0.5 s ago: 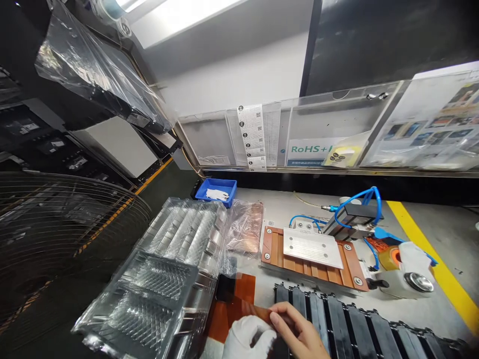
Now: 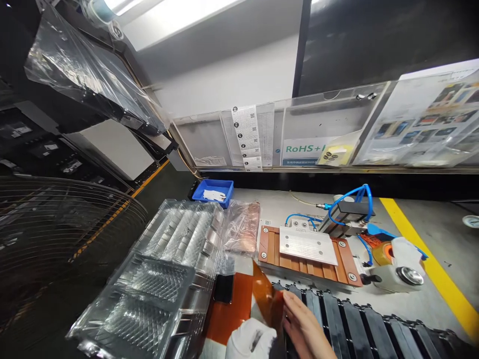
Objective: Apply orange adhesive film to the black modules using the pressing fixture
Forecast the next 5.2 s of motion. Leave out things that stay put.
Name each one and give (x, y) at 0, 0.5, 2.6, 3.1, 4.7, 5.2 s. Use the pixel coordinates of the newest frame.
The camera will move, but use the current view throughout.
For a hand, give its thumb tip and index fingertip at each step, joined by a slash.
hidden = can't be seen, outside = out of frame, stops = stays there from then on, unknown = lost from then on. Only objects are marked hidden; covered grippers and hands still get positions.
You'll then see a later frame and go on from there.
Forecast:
orange adhesive film: (266, 295) (391, 279) (309, 241) stops
black plastic module: (278, 315) (278, 315) (278, 315) (278, 315) (308, 282) (310, 257)
right hand: (285, 294)/(281, 293) (415, 276)/(405, 273) (333, 240)/(340, 252) (361, 264)/(362, 268) unknown

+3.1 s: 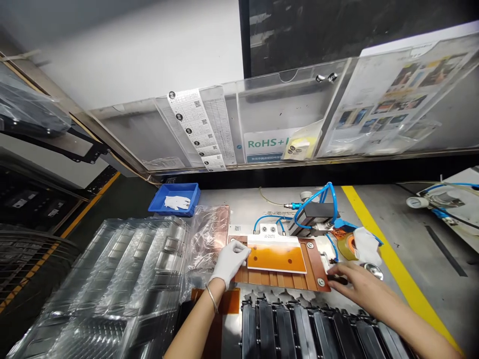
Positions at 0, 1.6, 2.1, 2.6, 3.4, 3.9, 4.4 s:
black plastic module: (249, 330) (276, 315) (278, 276) (276, 262) (277, 260) (283, 284) (283, 355)
left hand: (248, 249)/(245, 253) (273, 329)/(272, 310) (273, 305)/(276, 293) (278, 293)/(279, 277) (243, 267)/(241, 256) (251, 282)/(246, 272) (220, 324)/(219, 301)

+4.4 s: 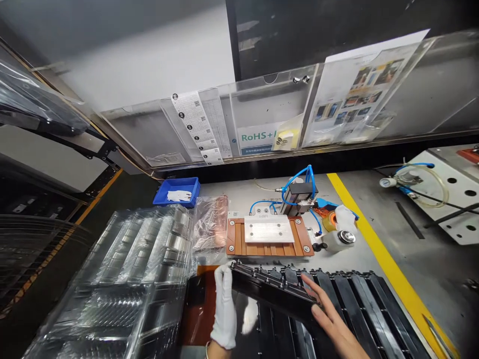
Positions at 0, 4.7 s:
black plastic module: (273, 292) outside
left hand: (224, 278)/(222, 265) (201, 358)/(213, 345)
right hand: (314, 300)/(302, 279) outside/(205, 345)

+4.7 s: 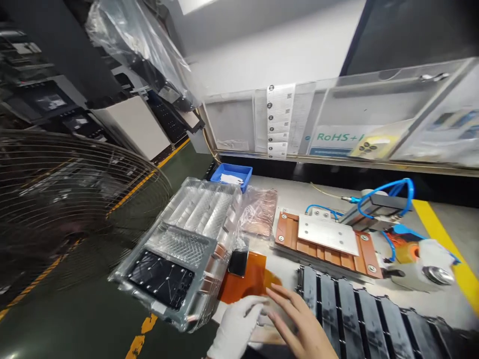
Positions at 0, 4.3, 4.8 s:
orange adhesive film: (258, 279) hidden outside

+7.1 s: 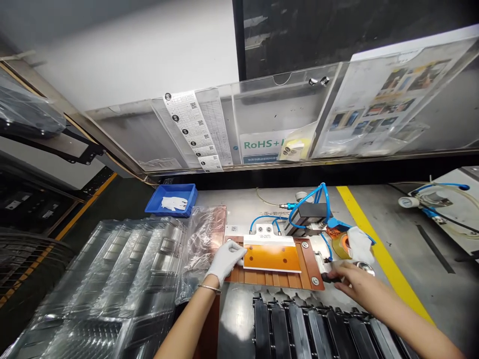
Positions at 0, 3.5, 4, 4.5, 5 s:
black plastic module: (262, 330) (269, 252) (275, 307) (274, 342) (276, 336)

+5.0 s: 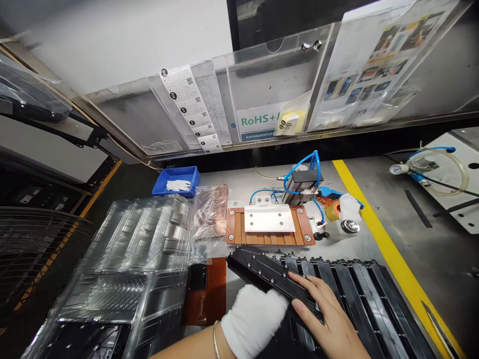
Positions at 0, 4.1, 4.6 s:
black plastic module: (273, 280) (259, 298) (259, 296)
white wiping cloth: (350, 206) hidden (259, 271)
left hand: (278, 303)/(286, 292) (269, 307)/(277, 292) (273, 312)/(279, 299)
right hand: (295, 299)/(289, 276) (321, 261)/(309, 241) (276, 290)/(254, 267)

